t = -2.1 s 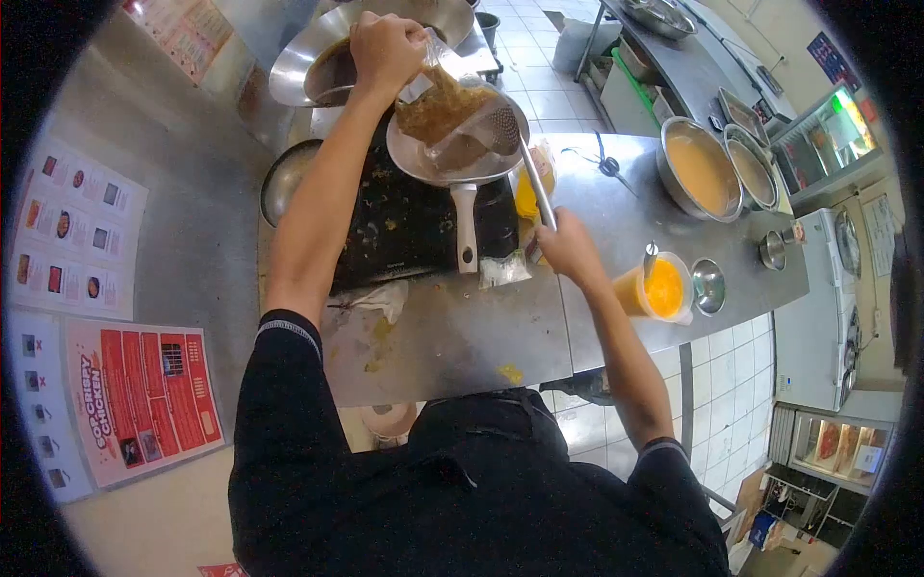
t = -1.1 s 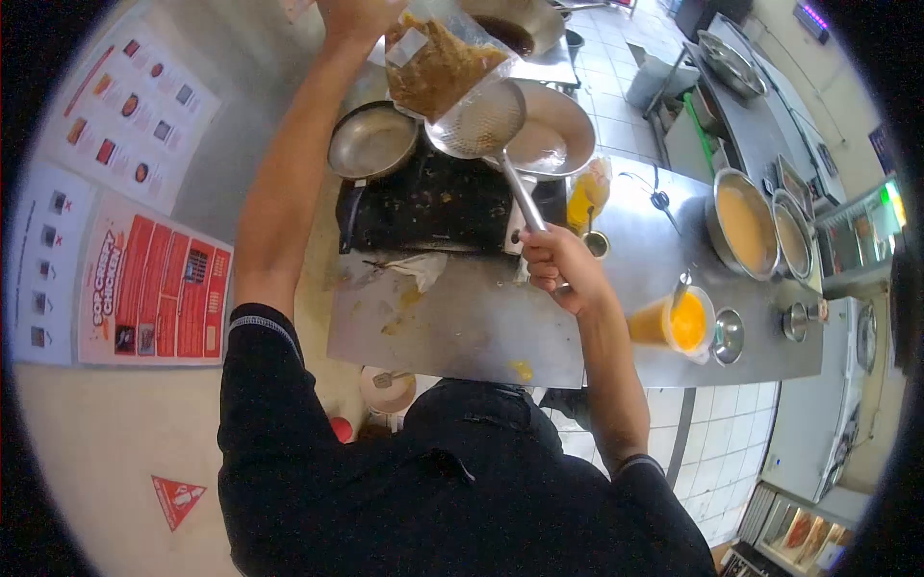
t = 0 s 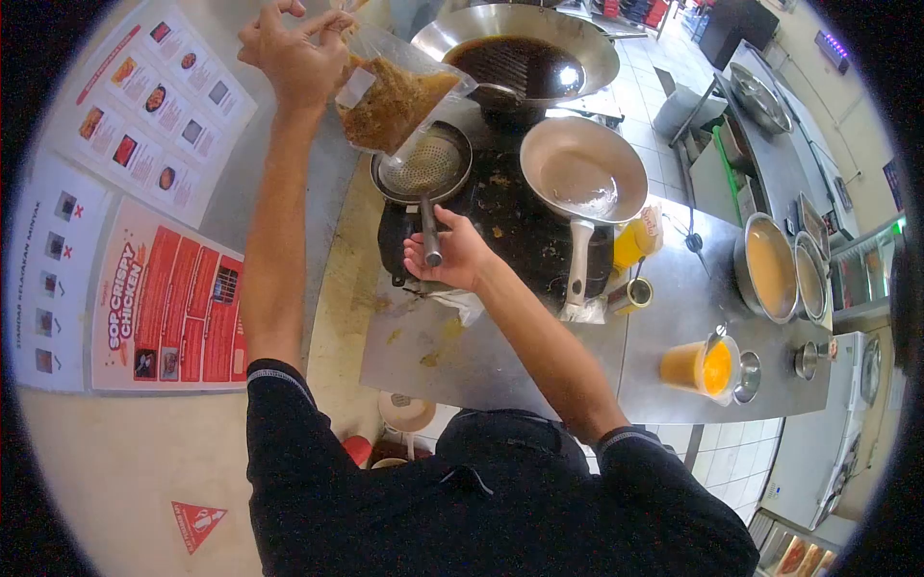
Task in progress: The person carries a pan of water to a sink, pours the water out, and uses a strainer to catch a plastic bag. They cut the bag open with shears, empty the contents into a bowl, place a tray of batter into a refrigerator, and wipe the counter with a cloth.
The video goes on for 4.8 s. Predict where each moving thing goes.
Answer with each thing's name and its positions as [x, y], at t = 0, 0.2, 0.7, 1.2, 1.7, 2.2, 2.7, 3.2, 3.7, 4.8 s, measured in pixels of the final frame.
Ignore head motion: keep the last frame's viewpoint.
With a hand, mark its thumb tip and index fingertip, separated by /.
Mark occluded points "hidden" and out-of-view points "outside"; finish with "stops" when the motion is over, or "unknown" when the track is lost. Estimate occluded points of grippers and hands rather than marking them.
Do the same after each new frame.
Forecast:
clear plastic food bag: [393, 95] [412, 93] [523, 205] [643, 426] [631, 413] [599, 406] [602, 412] [672, 435] [716, 492] hidden
left hand: [350, 22]/[334, 16] [362, 14]/[348, 3] [435, 66]/[438, 34] [627, 402]/[641, 399] [623, 400]/[627, 399] [589, 387]/[598, 374] [611, 400]/[613, 397] [666, 427]/[668, 428] [722, 484]/[726, 482] unknown
right hand: [436, 208]/[419, 235] [473, 241]/[451, 264] [625, 441]/[604, 442] [686, 482]/[669, 477] [638, 415]/[649, 403] [628, 411]/[629, 406] [636, 419]/[635, 414] [683, 441]/[690, 434] [693, 553]/[694, 550] [755, 511]/[753, 510]

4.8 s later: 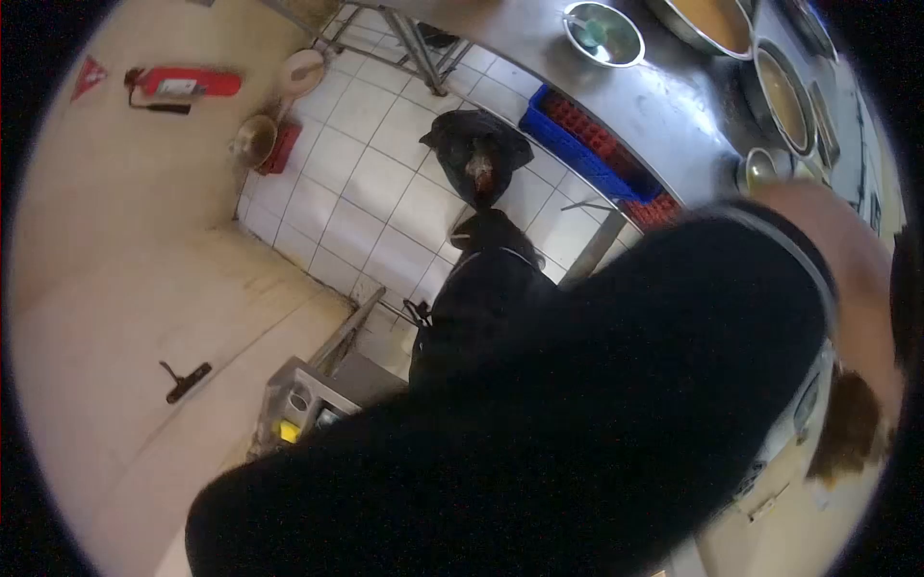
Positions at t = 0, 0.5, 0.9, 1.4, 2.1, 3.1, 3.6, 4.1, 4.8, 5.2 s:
clear plastic food bag: [847, 430] [890, 237] hidden hidden outside outside outside outside outside outside
small steel bowl: [603, 35] [603, 35] [604, 47] [651, 90] [679, 94] stops
teal measuring scoop: [592, 32] [592, 32] [593, 44] [635, 86] [685, 86] [707, 101] [717, 108] stops
left hand: [852, 409]/[859, 398] [853, 362]/[860, 358] unknown
right hand: [604, 369]/[603, 368] [646, 299]/[642, 298] [634, 76]/[630, 90] [686, 107]/[687, 108] [703, 96]/[704, 93] [723, 3]/outside outside outside outside outside

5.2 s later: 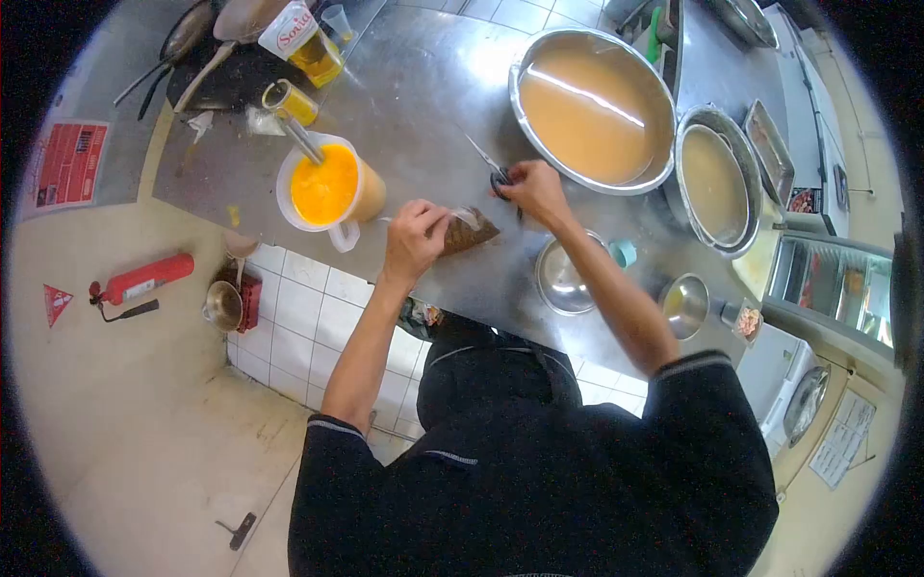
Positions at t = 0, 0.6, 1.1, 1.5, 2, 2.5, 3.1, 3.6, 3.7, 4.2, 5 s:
clear plastic food bag: [466, 229] [492, 256] [495, 261] [492, 259] [493, 259] [490, 260] [492, 266] [493, 259] [493, 258] [477, 251] [483, 237]
black-handled kitchen shears: [498, 173] [509, 226] [565, 244] [528, 235] [522, 233] [513, 238] [507, 243] [572, 231] [558, 222] [488, 205] [506, 191]
left hand: [445, 214]/[447, 211] [485, 241]/[486, 236] [476, 234]/[483, 231] [477, 231]/[479, 228] [480, 230]/[484, 226] [477, 229]/[479, 225] [484, 235]/[485, 231] [476, 235]/[478, 232] [481, 235]/[482, 231] [465, 234]/[465, 221] [458, 233]/[461, 228]
right hand: [495, 189]/[511, 180] [512, 247]/[521, 220] [571, 274]/[590, 236] [539, 257]/[546, 227] [530, 260]/[536, 226] [516, 267]/[530, 232] [507, 268]/[528, 242] [565, 256]/[586, 227] [543, 245]/[567, 213] [502, 222]/[505, 198] [512, 210]/[524, 186]

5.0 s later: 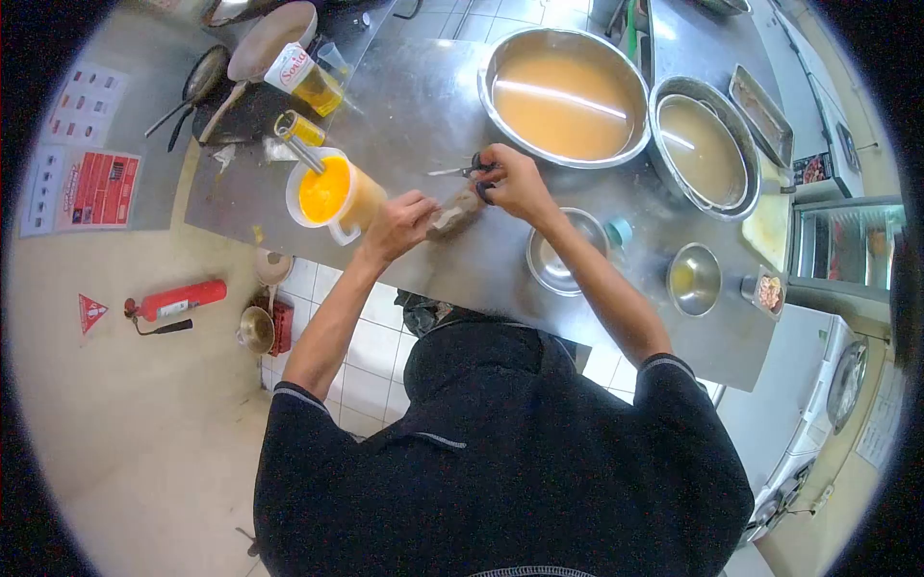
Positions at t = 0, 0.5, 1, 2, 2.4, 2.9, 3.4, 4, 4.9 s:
clear plastic food bag: [456, 213] [455, 213] [452, 216] [445, 221] [446, 219] [444, 216] [445, 210] [444, 209] [415, 208]
black-handled kitchen shears: [472, 170] [511, 219] [477, 199] [474, 208] [471, 207] [468, 211] [467, 209] [477, 199] [480, 176]
left hand: [433, 213]/[435, 207] [427, 206]/[431, 201] [425, 217]/[432, 212] [410, 210]/[406, 209] [409, 210]/[405, 210] [413, 209]/[410, 208] [422, 211]/[422, 210] [413, 210]/[415, 209] [372, 204]/[370, 200]
right hand: [479, 186]/[487, 163] [524, 248]/[534, 211] [495, 219]/[490, 178] [484, 224]/[493, 201] [476, 229]/[492, 204] [473, 232]/[487, 208] [469, 228]/[488, 209] [479, 221]/[494, 201] [490, 182]/[487, 178]

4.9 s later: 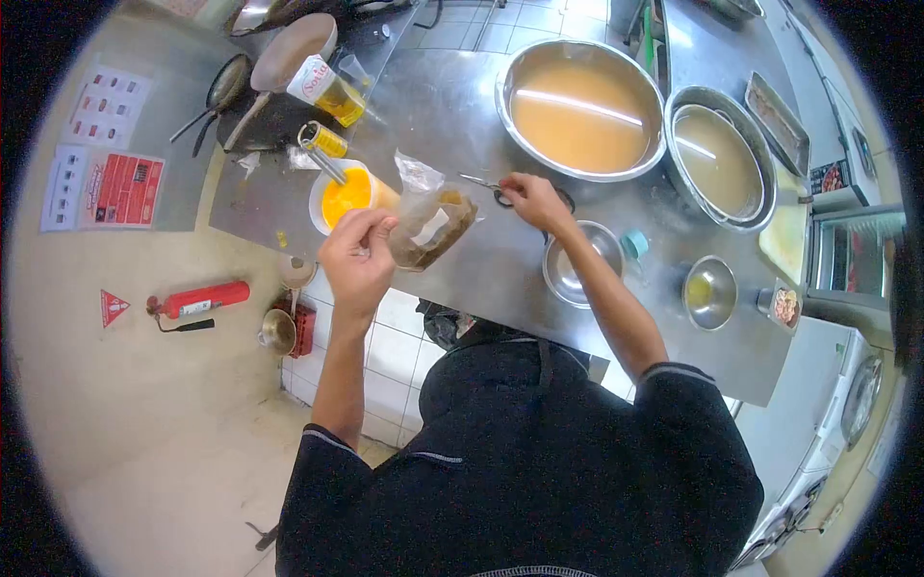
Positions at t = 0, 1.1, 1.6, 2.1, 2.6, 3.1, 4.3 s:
clear plastic food bag: [430, 224] [555, 297] [569, 317] [575, 317] [577, 313] [577, 317] [579, 307]
left hand: [390, 220]/[387, 216] [559, 301]/[554, 300] [591, 297]/[588, 296] [595, 289]/[590, 286] [599, 278]/[596, 275] [602, 276]/[598, 272] [601, 253]/[591, 248]
right hand: [507, 196]/[505, 191] [503, 337]/[491, 341] [521, 380]/[510, 387] [523, 379]/[514, 387] [522, 374]/[513, 383] [521, 380]/[510, 389] [529, 371]/[518, 380]

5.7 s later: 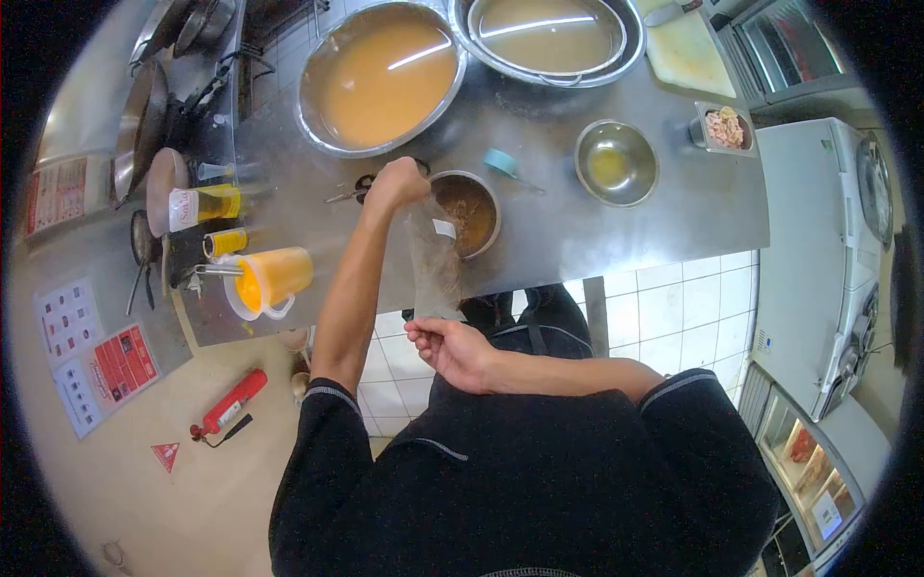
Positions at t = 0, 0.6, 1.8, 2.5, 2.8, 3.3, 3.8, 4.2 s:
clear plastic food bag: [436, 257] [423, 258] [369, 349] [414, 333] [433, 315] [439, 308] stops
left hand: [418, 190]/[411, 187] [417, 188]/[407, 181] [356, 387]/[352, 382] [420, 337]/[420, 337] [437, 307]/[435, 308] [451, 304]/[441, 309] [432, 363]/[426, 356] [451, 258]/[442, 254]
right hand: [416, 320]/[408, 326] [402, 309]/[391, 319] [517, 346]/[518, 346] [505, 348]/[512, 348] [523, 333]/[531, 334] [523, 328]/[529, 326] [501, 249]/[506, 240] [522, 183]/[523, 178]

